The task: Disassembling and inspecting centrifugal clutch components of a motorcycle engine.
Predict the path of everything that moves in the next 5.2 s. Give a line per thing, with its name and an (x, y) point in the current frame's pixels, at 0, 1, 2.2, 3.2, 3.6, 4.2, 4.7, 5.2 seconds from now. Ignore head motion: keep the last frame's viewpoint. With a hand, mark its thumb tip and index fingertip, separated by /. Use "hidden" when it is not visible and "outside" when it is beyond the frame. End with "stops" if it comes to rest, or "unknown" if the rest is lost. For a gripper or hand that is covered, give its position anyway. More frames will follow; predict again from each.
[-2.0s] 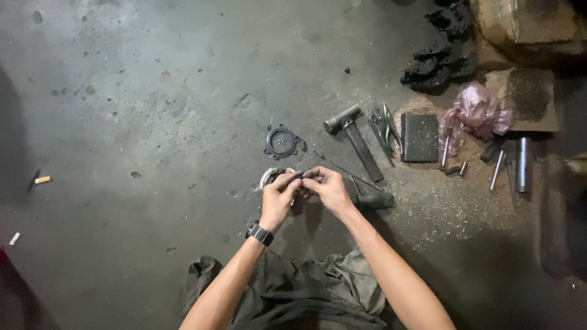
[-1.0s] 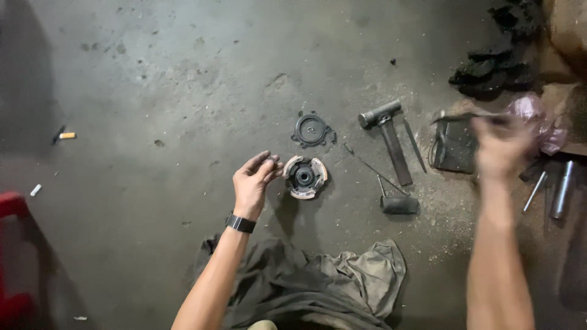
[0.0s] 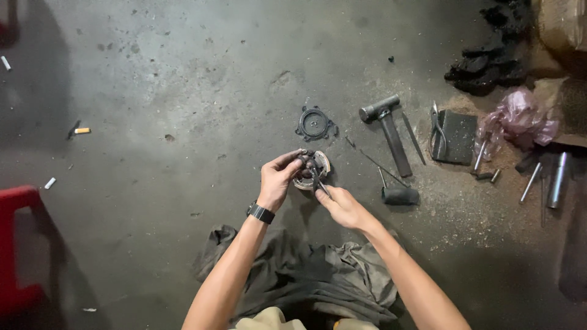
dark metal pliers: (318, 181) (323, 182) (339, 180) (323, 183) (324, 185) (324, 185) (324, 184) (342, 168)
left hand: (298, 161)/(300, 151) (309, 173)/(312, 163) (293, 157)/(296, 146) (307, 169)/(309, 160) (308, 176)/(312, 167) (310, 176)/(315, 166) (309, 174)/(314, 164) (323, 184)/(323, 180)
right hand: (317, 192)/(313, 194) (321, 191)/(327, 197) (335, 191)/(333, 203) (322, 192)/(330, 201) (323, 195)/(328, 201) (315, 201)/(323, 207) (321, 196)/(323, 203) (332, 181)/(330, 180)

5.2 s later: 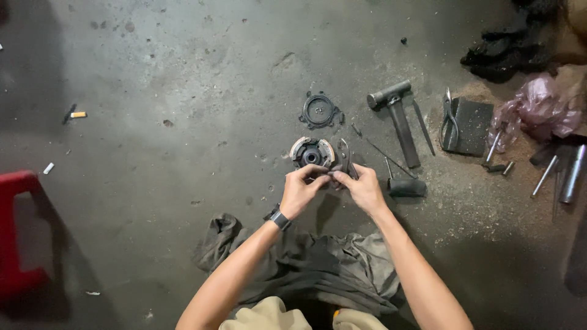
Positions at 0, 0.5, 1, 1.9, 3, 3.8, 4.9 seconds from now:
dark metal pliers: (348, 161) (356, 164) (349, 156) (337, 158) (386, 174) (357, 183) (329, 181)
small dark clutch spring: (342, 118) (342, 118) (342, 118) (342, 118) (314, 141) (303, 148) hidden
left hand: (327, 177)/(327, 173) (317, 177)/(314, 166) (317, 174)/(316, 167) (305, 187)/(291, 173) (306, 143)/(312, 137) (297, 153)/(300, 145) (310, 167)/(315, 158)
right hand: (337, 173)/(335, 172) (354, 170)/(356, 158) (341, 148)/(343, 146) (335, 151)/(337, 139) (361, 179)/(356, 182) (354, 180)/(350, 175) (327, 186)/(333, 194)

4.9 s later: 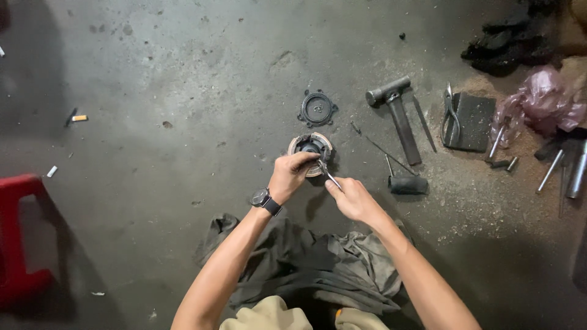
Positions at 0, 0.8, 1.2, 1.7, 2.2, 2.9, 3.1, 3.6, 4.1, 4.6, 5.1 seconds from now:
dark metal pliers: (330, 177) (329, 176) (329, 176) (329, 174) (328, 175) (329, 174) (330, 175) (329, 176) (336, 142) (362, 162) (346, 171)
left hand: (311, 163)/(316, 154) (313, 164)/(318, 154) (314, 162)/(318, 150) (306, 155)/(306, 144) (308, 154)/(311, 147) (315, 168)/(318, 157) (314, 166)/(319, 157) (314, 164)/(318, 155) (292, 175)/(286, 171) (303, 166)/(300, 161) (323, 191)/(325, 182)
right hand: (328, 182)/(334, 190) (321, 189)/(330, 195) (328, 183)/(333, 195) (326, 183)/(329, 197) (325, 181)/(332, 195) (326, 182)/(332, 187) (324, 186)/(330, 194) (321, 191)/(326, 194) (336, 150)/(339, 145) (352, 169)/(347, 165) (340, 182)/(338, 179)

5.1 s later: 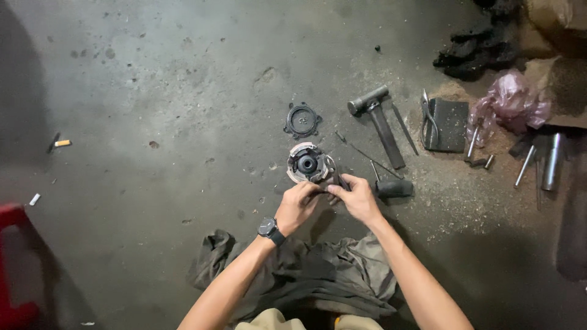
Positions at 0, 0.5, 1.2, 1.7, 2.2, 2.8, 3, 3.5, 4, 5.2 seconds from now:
dark metal pliers: (338, 175) (354, 166) (338, 169) (367, 181) (379, 176) (322, 182) stops
small dark clutch spring: (340, 137) (340, 137) (340, 137) (316, 142) (294, 148) (304, 154) (306, 156) hidden hidden hidden
left hand: (316, 196)/(317, 187) (309, 179)/(315, 172) (307, 176)/(315, 168) (346, 150)/(354, 133) (291, 149)/(294, 141) (298, 155)/(303, 147) (305, 162)/(306, 151) (306, 170)/(310, 160) (306, 168)/(310, 157) (298, 167)/(302, 155)
right hand: (332, 186)/(330, 184) (351, 164)/(353, 156) (326, 161)/(327, 159) (367, 177)/(368, 172) (358, 191)/(356, 195) (320, 190)/(322, 198) (321, 189)/(327, 197) (322, 190)/(330, 197) (320, 187)/(325, 200) (322, 190)/(325, 198)

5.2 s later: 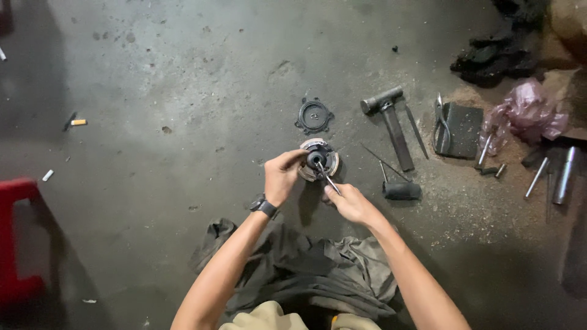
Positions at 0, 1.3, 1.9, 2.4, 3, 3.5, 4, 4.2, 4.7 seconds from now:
dark metal pliers: (327, 179) (324, 180) (324, 179) (323, 182) (350, 152) (349, 177) (345, 177) (358, 175) (360, 164)
left hand: (303, 165)/(308, 152) (307, 165)/(309, 156) (310, 168)/(313, 157) (308, 167)/(312, 157) (293, 177)/(289, 172) (305, 155)/(301, 150) (321, 194)/(324, 185) (315, 188)/(314, 181) (318, 180)/(320, 171)
right hand: (326, 189)/(329, 197) (321, 189)/(329, 199) (320, 185)/(324, 196) (314, 194)/(317, 194) (347, 160)/(347, 158) (340, 184)/(331, 184) (338, 187)/(337, 186) (351, 182)/(349, 184) (351, 156)/(352, 152)

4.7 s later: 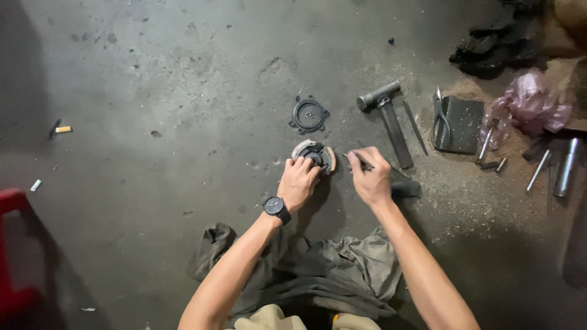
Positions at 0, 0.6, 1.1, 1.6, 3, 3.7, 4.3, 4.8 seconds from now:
round centrifugal clutch assembly: (314, 159) (311, 159) (318, 158) (315, 162) (333, 176) (335, 170) (332, 178) (337, 181)
dark metal pliers: (360, 163) (346, 162) (368, 122) stops
thin metal rod tool: (396, 171) (396, 171) (402, 149) (405, 136) (339, 185) (332, 183) hidden hidden
left hand: (317, 179)/(319, 170) (313, 178)/(316, 169) (310, 176)/(304, 149) (315, 190)/(304, 145) (323, 183)/(315, 155) (320, 174)/(318, 152) (319, 176)/(315, 162) (329, 185)/(345, 159)
right hand: (351, 155)/(351, 151) (333, 154)/(335, 153) (378, 158)/(389, 151) (395, 139)/(398, 137) (348, 183)/(354, 182) (338, 194)/(338, 197) (335, 167)/(341, 169) (397, 176)/(407, 179)

